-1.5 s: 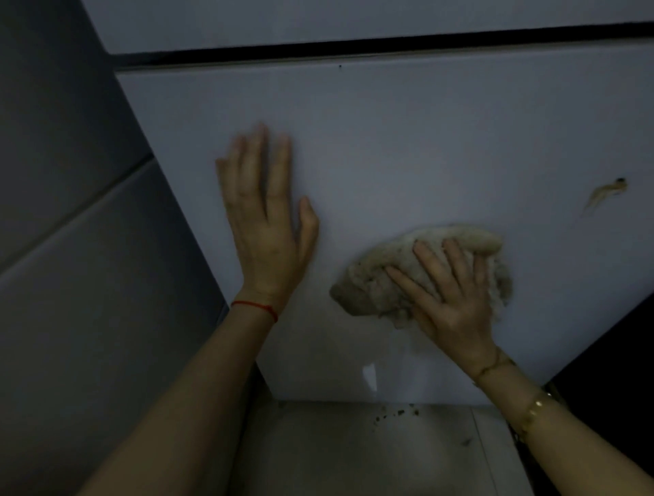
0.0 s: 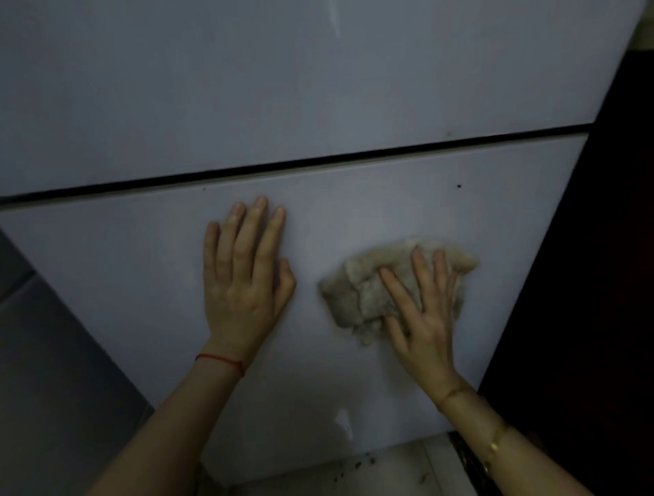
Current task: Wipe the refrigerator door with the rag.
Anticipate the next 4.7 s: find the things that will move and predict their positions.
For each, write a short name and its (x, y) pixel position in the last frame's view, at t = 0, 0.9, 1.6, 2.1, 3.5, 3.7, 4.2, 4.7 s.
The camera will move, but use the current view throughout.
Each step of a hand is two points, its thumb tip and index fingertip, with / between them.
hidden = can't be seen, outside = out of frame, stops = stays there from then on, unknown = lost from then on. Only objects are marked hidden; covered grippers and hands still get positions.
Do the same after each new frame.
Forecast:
grey-beige cloth rag: (396, 288) (412, 224) (390, 291) (415, 262) (423, 318) (380, 299) (406, 211) (358, 293)
left hand: (272, 250)/(266, 207) (275, 252)/(272, 208) (274, 253)/(270, 210) (272, 253)/(267, 208) (262, 335)/(253, 305) (262, 335)/(253, 304) (233, 258)/(216, 215) (240, 261)/(219, 211)
right hand: (391, 298)/(385, 262) (397, 231)/(406, 186) (383, 298)/(376, 270) (405, 270)/(408, 232) (415, 326)/(420, 297) (367, 309)/(367, 276) (387, 224)/(399, 174) (381, 301)/(354, 270)

